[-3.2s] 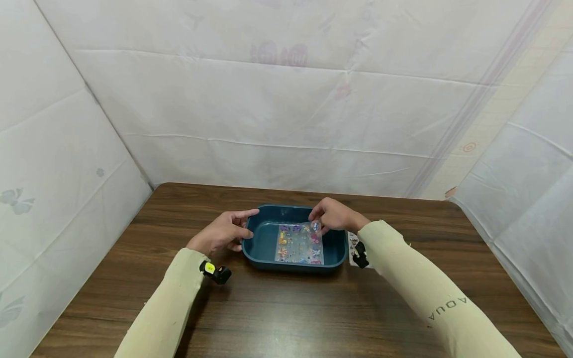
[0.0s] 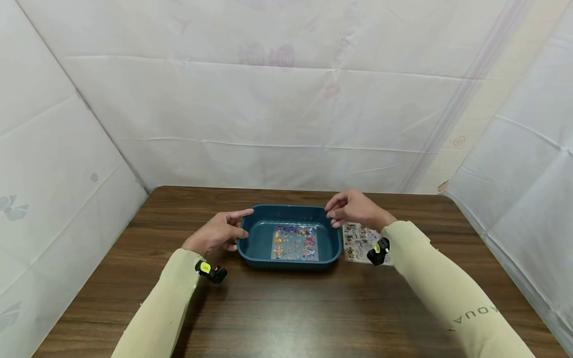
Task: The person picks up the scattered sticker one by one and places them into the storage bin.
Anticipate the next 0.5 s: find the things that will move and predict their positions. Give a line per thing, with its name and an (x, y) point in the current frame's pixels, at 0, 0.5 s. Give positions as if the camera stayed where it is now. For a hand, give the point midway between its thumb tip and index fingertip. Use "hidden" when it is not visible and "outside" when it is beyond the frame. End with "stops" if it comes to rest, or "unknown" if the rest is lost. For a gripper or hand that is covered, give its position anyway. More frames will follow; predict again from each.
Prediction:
right hand: (321, 214) (333, 213)

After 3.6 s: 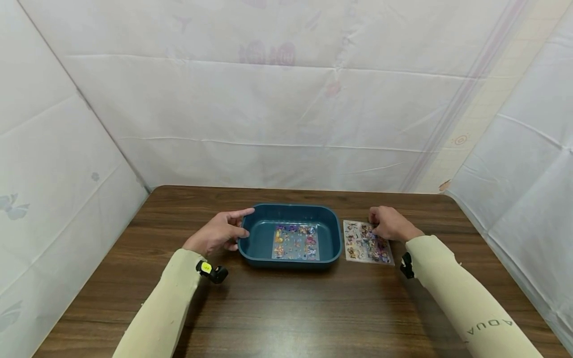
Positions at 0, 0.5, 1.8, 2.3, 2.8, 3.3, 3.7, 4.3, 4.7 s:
clear sticker sheet: (368, 242) (368, 243) (368, 243) (370, 239) (374, 234) (376, 231) (374, 231) (364, 230) (352, 230)
right hand: (366, 228) (368, 228) (373, 224) (373, 222) (376, 217) (376, 213) (374, 212) (365, 211) (355, 209)

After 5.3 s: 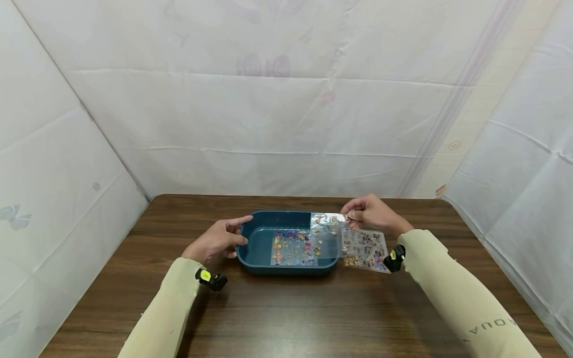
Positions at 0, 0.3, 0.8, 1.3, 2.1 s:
clear sticker sheet: (337, 235) (328, 236) (318, 237) (308, 240) (297, 242)
right hand: (339, 215) (333, 216) (322, 217) (313, 218) (301, 219)

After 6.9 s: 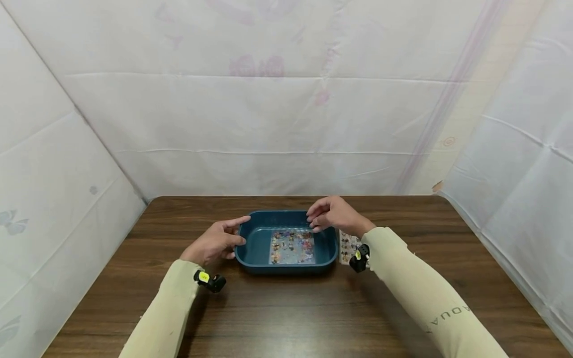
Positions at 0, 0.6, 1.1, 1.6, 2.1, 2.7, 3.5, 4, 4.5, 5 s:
clear sticker sheet: (346, 248) (346, 248) (346, 248) (346, 248) (346, 248) (361, 246) stops
right hand: (303, 219) (319, 219) (334, 221) (348, 225) (357, 228) (361, 231) (363, 231) (362, 231) (359, 231) (362, 226)

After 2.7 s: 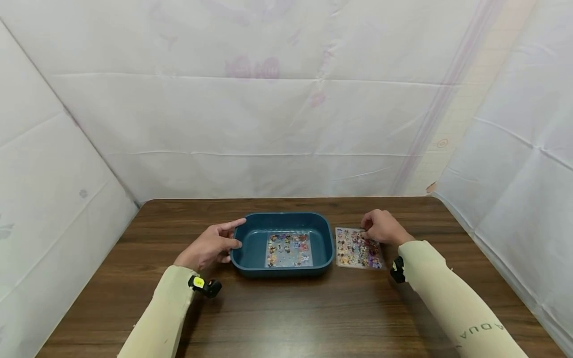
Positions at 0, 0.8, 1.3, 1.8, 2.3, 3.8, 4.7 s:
clear sticker sheet: (359, 248) (358, 249) (359, 248) (360, 247) (359, 247) (370, 238) (363, 233)
right hand: (357, 233) (359, 233) (358, 233) (355, 232) (358, 227) (367, 218) (360, 213)

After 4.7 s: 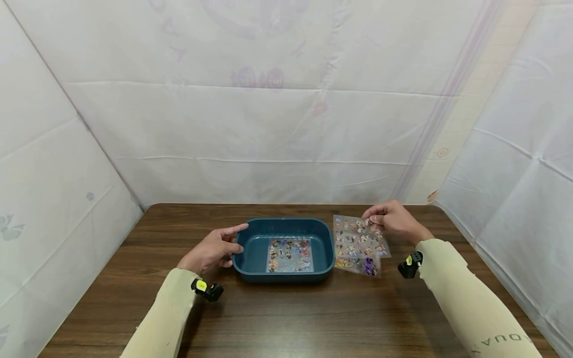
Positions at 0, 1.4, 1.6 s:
clear sticker sheet: (361, 237) (334, 238) (331, 238)
right hand: (361, 220) (336, 218) (333, 219)

